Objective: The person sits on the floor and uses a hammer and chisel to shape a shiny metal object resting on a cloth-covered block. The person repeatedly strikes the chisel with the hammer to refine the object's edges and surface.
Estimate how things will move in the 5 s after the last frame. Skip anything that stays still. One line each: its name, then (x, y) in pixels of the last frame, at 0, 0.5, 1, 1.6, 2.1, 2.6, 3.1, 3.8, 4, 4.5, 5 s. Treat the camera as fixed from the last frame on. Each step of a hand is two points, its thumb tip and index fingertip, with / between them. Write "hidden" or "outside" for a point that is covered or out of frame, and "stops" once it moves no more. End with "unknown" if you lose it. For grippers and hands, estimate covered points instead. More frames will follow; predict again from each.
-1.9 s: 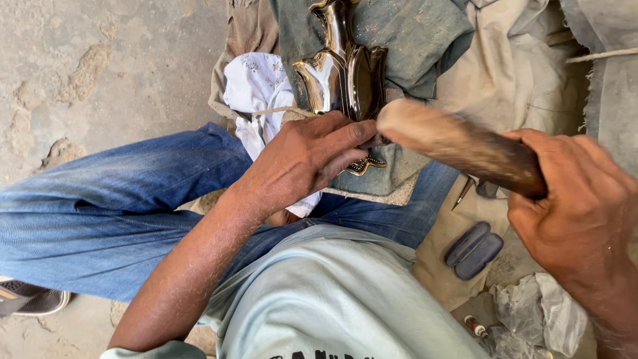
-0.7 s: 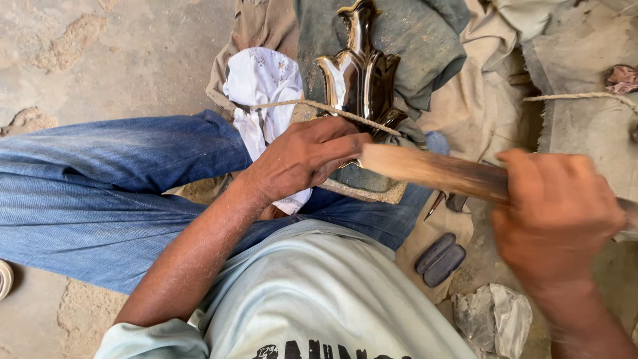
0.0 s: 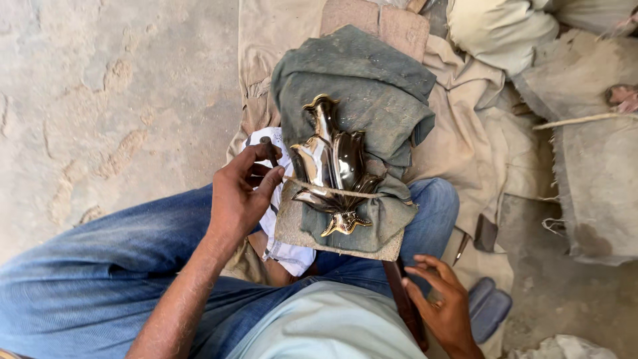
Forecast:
wooden mallet stick: (404, 299) (404, 299) (399, 281) (482, 162) (473, 106) (439, 98) (424, 70) (423, 85) (496, 62) (542, 77) (423, 95)
small metal chisel: (270, 153) (301, 144) (298, 135) (360, 100) (370, 89) (376, 92) (360, 88) (337, 93) (325, 77) (341, 94) (358, 95)
shiny metal vase: (334, 168) (341, 186) stops
left hand: (280, 174)/(276, 158) (298, 163)/(302, 141) (309, 155)/(304, 150) (356, 118)/(359, 99) (364, 109)/(373, 74) (363, 111)/(376, 74) (353, 114)/(356, 75) (339, 120)/(333, 80) (339, 111)/(329, 75) (350, 117)/(341, 84) (352, 122)/(345, 101)
right hand: (409, 281)/(418, 257) (391, 242)/(397, 207) (387, 294)/(398, 248) (452, 215)/(470, 181) (447, 169)/(467, 145) (458, 140)/(470, 112) (456, 119)/(454, 95) (472, 123)/(468, 98) (462, 115)/(475, 96) (469, 152)/(484, 132) (467, 130)/(486, 111)

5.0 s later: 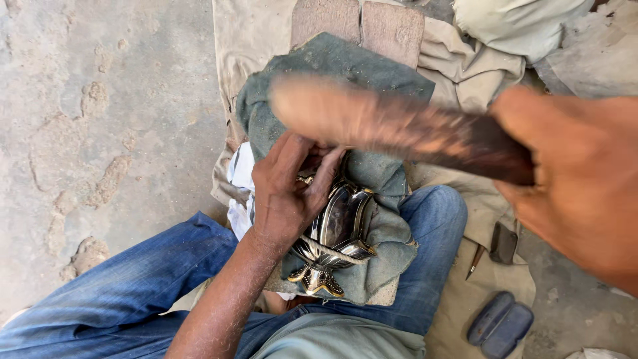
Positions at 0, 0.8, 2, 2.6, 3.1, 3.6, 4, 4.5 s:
wooden mallet stick: (419, 130) (466, 146) (496, 105) (343, 50) (419, 96) (471, 115) (462, 159) (455, 205)
small metal chisel: (341, 126) (375, 128) (319, 128) (299, 129) (326, 130) (357, 125) (385, 140) (372, 174)
left hand: (338, 154)/(326, 133) (363, 151)/(378, 110) (335, 151)/(317, 113) (324, 138)/(297, 127) (336, 154)/(313, 119) (351, 152)/(357, 107) (355, 157)/(385, 123) (357, 172)/(386, 163)
right hand: (477, 163)/(501, 143) (465, 203)/(498, 192) (507, 167)/(519, 107) (479, 94)/(409, 42) (474, 102)/(449, 50) (496, 166)/(499, 126) (473, 201)/(487, 180) (448, 229)/(474, 214)

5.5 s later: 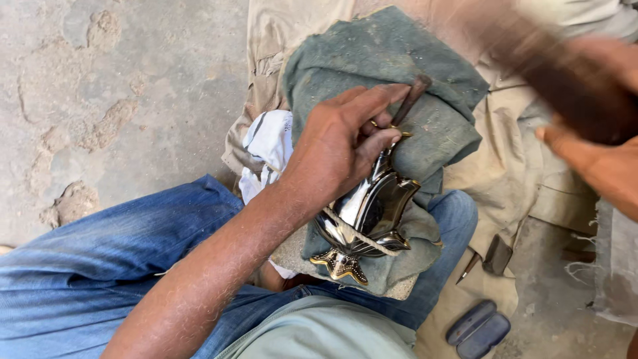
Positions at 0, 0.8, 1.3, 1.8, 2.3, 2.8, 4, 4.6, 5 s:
wooden mallet stick: (553, 70) (620, 26) (419, 44) (514, 44) (612, 91) (613, 158) outside (549, 4) (434, 20)
small metal chisel: (409, 102) (365, 104) (352, 112) (362, 114) (412, 108) (442, 136) (380, 110) (363, 101) (356, 109)
left hand: (396, 137)/(409, 85) (384, 136)/(366, 101) (374, 134)/(349, 109) (382, 138)/(363, 101) (398, 144)/(408, 96) (413, 157)/(446, 117) (384, 145)/(381, 106) (379, 134)/(365, 102) (375, 136)/(355, 102)
right hand: (542, 130)/(539, 109) (544, 62)/(563, 24) (537, 76)/(567, 91) (504, 93)/(519, 62) (540, 148)/(560, 123) (519, 211)/(537, 200) (595, 229)/outside (516, 48)/(542, 8) (511, 55)/(488, 11)

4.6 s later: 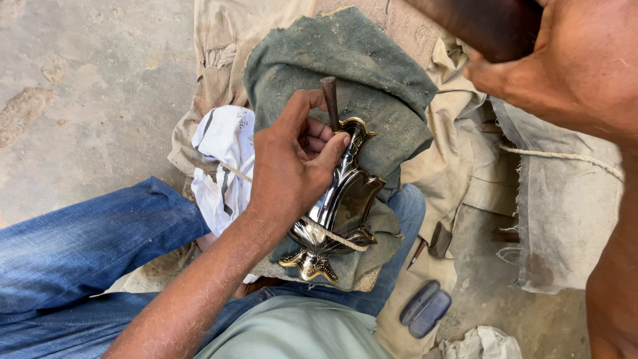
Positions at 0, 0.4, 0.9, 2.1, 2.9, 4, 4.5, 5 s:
wooden mallet stick: (488, 22) (395, 29) (498, 63) (542, 248) (502, 221) (440, 208) (540, 234) (488, 204)
small metal chisel: (331, 105) (324, 112) (344, 116) (353, 127) (417, 159) (414, 154) (413, 132) (419, 151)
left hand: (347, 137)/(333, 105) (343, 139)/(323, 105) (352, 149)/(342, 108) (350, 160)/(356, 128) (397, 166)/(430, 150) (390, 140)/(431, 136) (389, 150)/(420, 116) (389, 149)/(432, 135)
right hand: (464, 59)/(483, 25) (462, 65)/(442, 24) (482, 132)/(503, 71) (444, 256)/(464, 247) (438, 263)/(458, 239) (417, 256)/(430, 242) (478, 224)/(493, 220) (436, 238)/(448, 228)

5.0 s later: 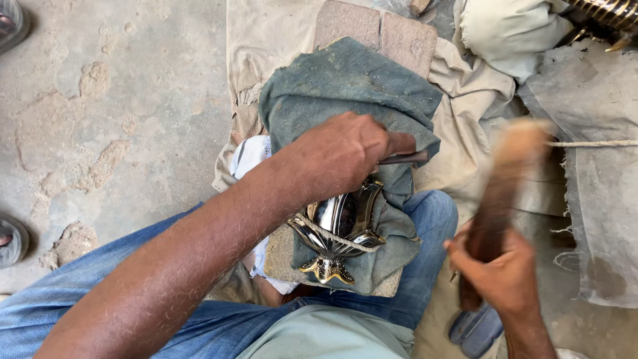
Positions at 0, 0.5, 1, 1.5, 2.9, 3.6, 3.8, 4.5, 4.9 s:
wooden mallet stick: (498, 204) (511, 246) (505, 223) (496, 212) (497, 202) (475, 192) (550, 183) (410, 106) (404, 61)
small metal chisel: (404, 158) (378, 110) (405, 139) (420, 166) (379, 130) (381, 151) (376, 139) (340, 118) (340, 102)
left hand: (374, 159)/(414, 142) (370, 130)/(388, 115) (381, 138)/(414, 124) (402, 149)/(431, 152) (359, 141)/(382, 117) (357, 141)/(395, 139) (358, 145)/(385, 129) (343, 140)/(340, 111) (346, 133)/(332, 100)
right hand: (448, 245)/(460, 234) (449, 259)/(463, 247) (443, 260)/(458, 232) (446, 206)/(463, 206) (460, 245)/(498, 204) (495, 225)/(514, 196) (492, 208)/(530, 184) (468, 146)/(455, 84) (480, 102)/(431, 37)

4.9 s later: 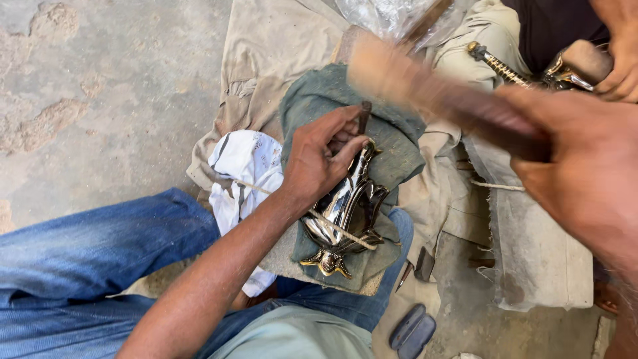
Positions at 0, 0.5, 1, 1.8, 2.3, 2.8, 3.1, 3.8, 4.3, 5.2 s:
wooden mallet stick: (454, 100) (469, 63) (541, 173) (442, 211) (494, 271) (538, 238) (475, 198) (459, 193) (582, 190) (430, 107)
small metal chisel: (363, 119) (352, 117) (403, 153) (398, 169) (397, 187) (383, 138) (394, 147) (382, 151) (358, 135) (356, 129)
left hand: (362, 147)/(357, 115) (361, 143)/(348, 122) (378, 161)/(408, 140) (372, 162)/(410, 161) (376, 173)/(408, 178) (373, 156)/(388, 133) (373, 159)/(397, 136) (374, 160)/(393, 141) (359, 155)/(364, 124) (356, 151)/(354, 115)
right hand: (506, 143)/(485, 88) (505, 119)/(487, 82) (460, 223)/(475, 184) (427, 246)/(447, 241) (456, 233)/(471, 236) (476, 264)/(516, 233) (465, 239)/(502, 194) (483, 236)/(498, 192) (521, 195)/(534, 205) (497, 135)/(466, 85)

